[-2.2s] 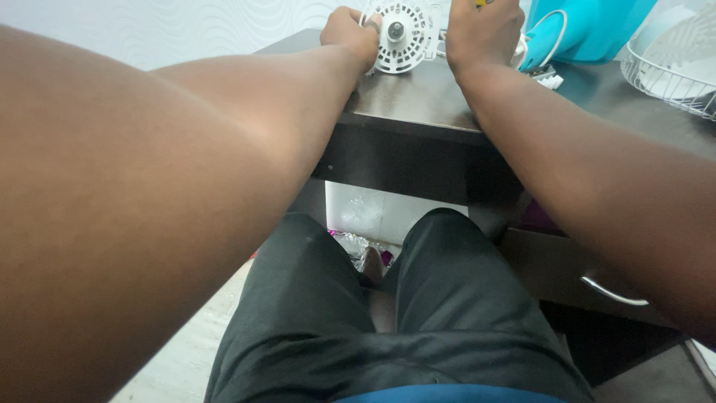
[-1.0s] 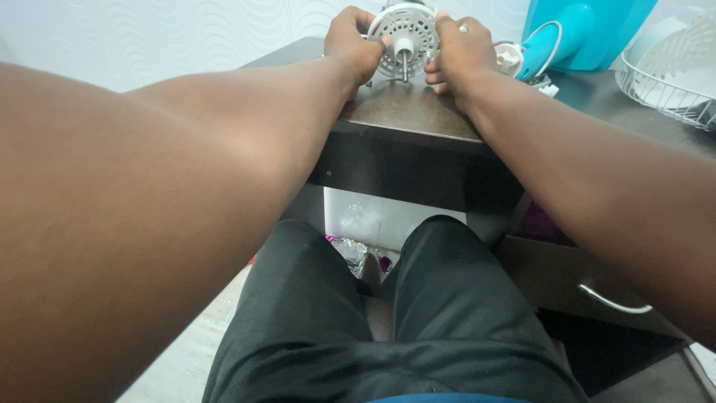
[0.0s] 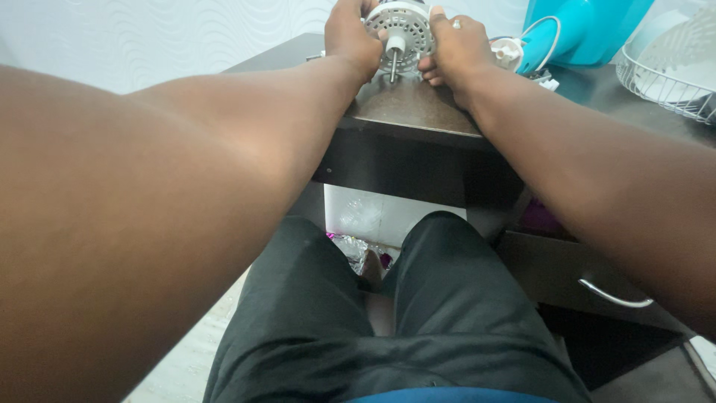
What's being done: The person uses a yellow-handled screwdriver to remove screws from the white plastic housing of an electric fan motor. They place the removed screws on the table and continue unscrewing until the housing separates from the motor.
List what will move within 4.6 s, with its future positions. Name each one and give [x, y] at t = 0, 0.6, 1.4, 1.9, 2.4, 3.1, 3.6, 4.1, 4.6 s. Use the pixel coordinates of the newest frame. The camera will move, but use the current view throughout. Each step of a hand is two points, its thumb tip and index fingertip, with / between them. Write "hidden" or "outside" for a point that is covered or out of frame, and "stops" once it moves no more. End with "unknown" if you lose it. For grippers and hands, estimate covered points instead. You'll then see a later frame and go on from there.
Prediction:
yellow-handled screwdriver: [456, 23] [449, 26] [443, 24] [464, 10] [443, 24] [465, 13] [433, 38] stops
left hand: [383, 33]/[372, 15] [377, 12]/[360, 2] [373, 30]/[368, 28] [416, 34]/[371, 33] [409, 26]/[364, 21] [402, 25]/[378, 14] [411, 27]/[379, 16] [400, 29]/[380, 16] [401, 44]/[386, 2]
right hand: [435, 9]/[430, 33] [423, 28]/[430, 36] [420, 20]/[422, 44] outside/[455, 8] [417, 25]/[420, 27] [451, 12]/[454, 15] [419, 37]/[426, 40] [421, 42]/[428, 41] [409, 57]/[419, 49]

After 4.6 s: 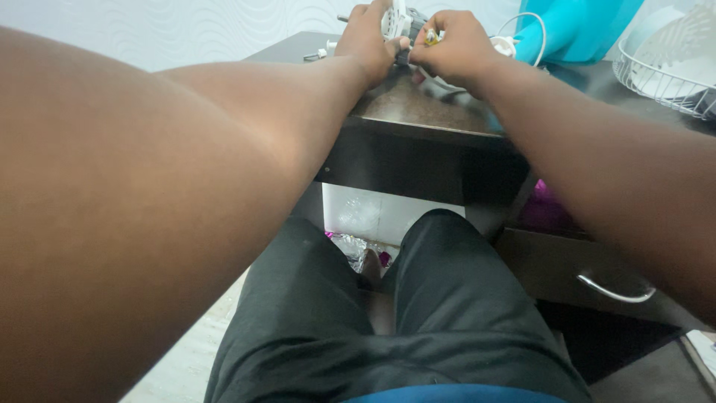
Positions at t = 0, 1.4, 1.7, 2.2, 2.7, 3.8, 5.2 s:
yellow-handled screwdriver: [432, 37] [457, 43] [455, 36] [452, 22] [458, 29] hidden [450, 41]
left hand: [401, 43]/[387, 2] [414, 44]/[382, 16] [391, 47]/[377, 25] [393, 37]/[373, 34] [397, 61]/[370, 12] [373, 48]/[378, 5] [409, 57]/[394, 4]
right hand: [409, 56]/[419, 48] [441, 56]/[458, 30] [442, 47]/[461, 14] [429, 33]/[447, 9] [436, 38]/[450, 10] [428, 49]/[467, 11] [424, 62]/[445, 36]

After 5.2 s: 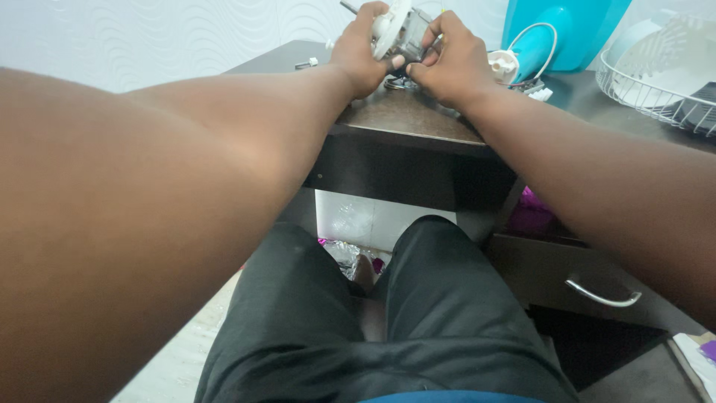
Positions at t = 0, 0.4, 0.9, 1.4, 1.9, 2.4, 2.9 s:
yellow-handled screwdriver: [437, 47] [443, 45] [445, 46] [442, 50] [447, 35] stops
left hand: [398, 62]/[383, 9] [378, 61]/[366, 12] [373, 54]/[362, 15] [368, 46]/[356, 18] [366, 42]/[359, 30] [332, 34]/[323, 19] [340, 51]/[336, 48]
right hand: [412, 67]/[433, 42] [414, 71]/[446, 24] [420, 73]/[451, 27] [419, 85]/[445, 35] [411, 67]/[446, 23] [418, 57]/[453, 25] [413, 55]/[441, 40]

